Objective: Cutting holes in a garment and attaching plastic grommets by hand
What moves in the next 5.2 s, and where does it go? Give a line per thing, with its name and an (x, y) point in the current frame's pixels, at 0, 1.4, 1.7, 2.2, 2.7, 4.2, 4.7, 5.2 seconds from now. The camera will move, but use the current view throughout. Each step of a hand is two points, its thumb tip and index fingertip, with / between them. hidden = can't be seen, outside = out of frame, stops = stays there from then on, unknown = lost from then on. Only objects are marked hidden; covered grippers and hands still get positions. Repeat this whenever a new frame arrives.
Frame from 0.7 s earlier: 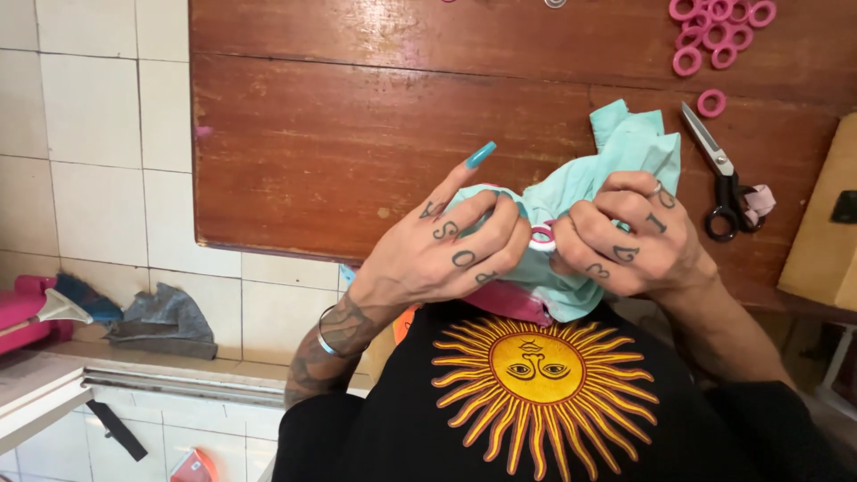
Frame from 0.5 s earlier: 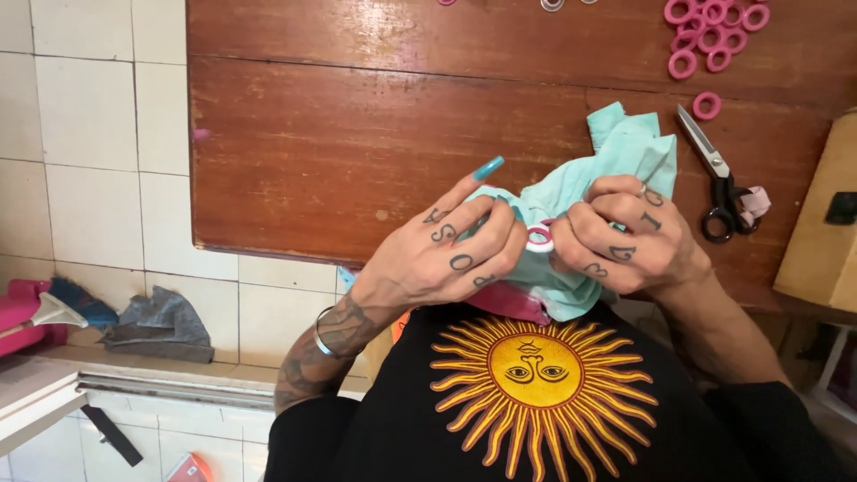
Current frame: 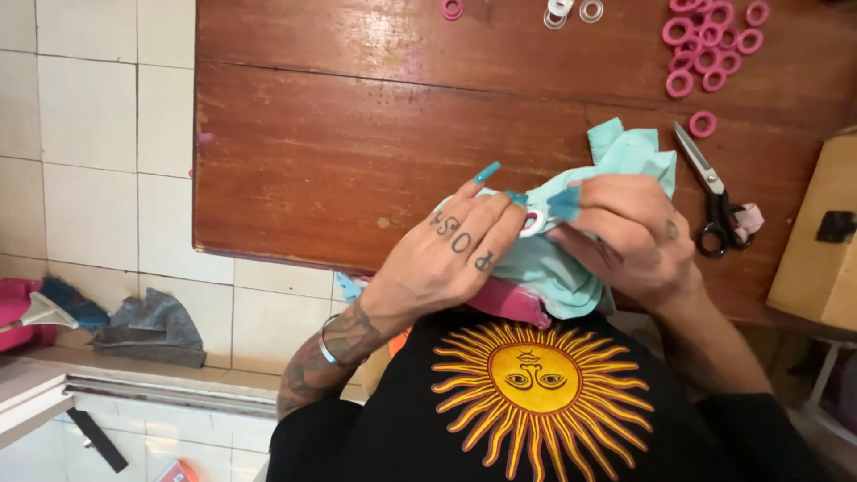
mint green garment with pink trim: (569, 234) (558, 252) (563, 227) (561, 228) (546, 222) stops
white and pink plastic grommet: (532, 221) (535, 225) (518, 206) (511, 179) (511, 163) stops
black-handled scissors: (716, 191) (716, 191) (716, 191) (724, 183) (736, 199) (752, 172) (743, 173) (743, 173)
left hand: (507, 223)/(520, 207) (501, 229)/(519, 211) (504, 205)/(507, 194) (509, 188)/(517, 169) (505, 189)/(510, 152) (262, 128)/(293, 140) unknown
right hand: (555, 227)/(572, 215) (557, 228)/(583, 225) (654, 181)/(698, 159) (711, 196)/(738, 176) (741, 196)/(791, 166) (751, 163)/(795, 159) unknown

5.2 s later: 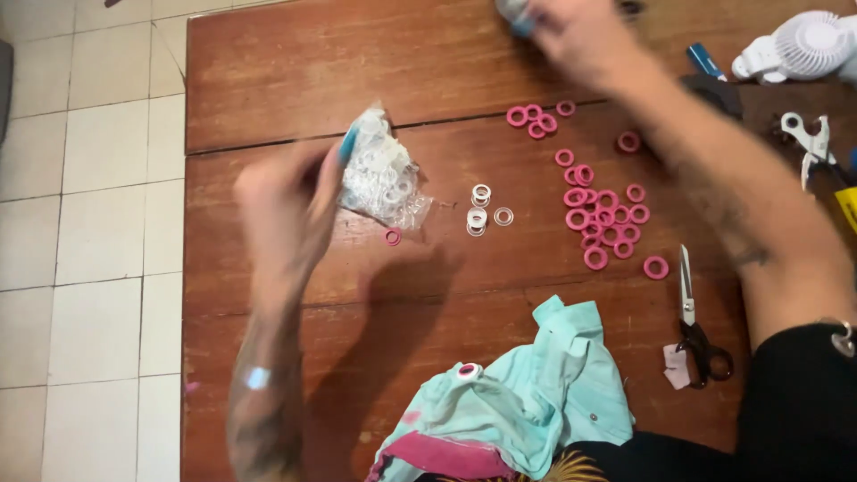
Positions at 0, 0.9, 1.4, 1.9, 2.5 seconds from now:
black zippered pouch with blue lining: (549, 13) (413, 66) (422, 70) (420, 71) (422, 77)
small floral pouch: hidden (397, 102) (398, 112) (574, 3) (570, 43)
left hand: (342, 141)/(344, 150) (349, 78)/(349, 89) (357, 89)/(356, 101) (353, 84)/(351, 95) (356, 93)/(359, 100)
right hand: (512, 41)/(513, 39) (404, 84)/(404, 53) (416, 119)/(401, 89) outside (428, 86)/(400, 73)

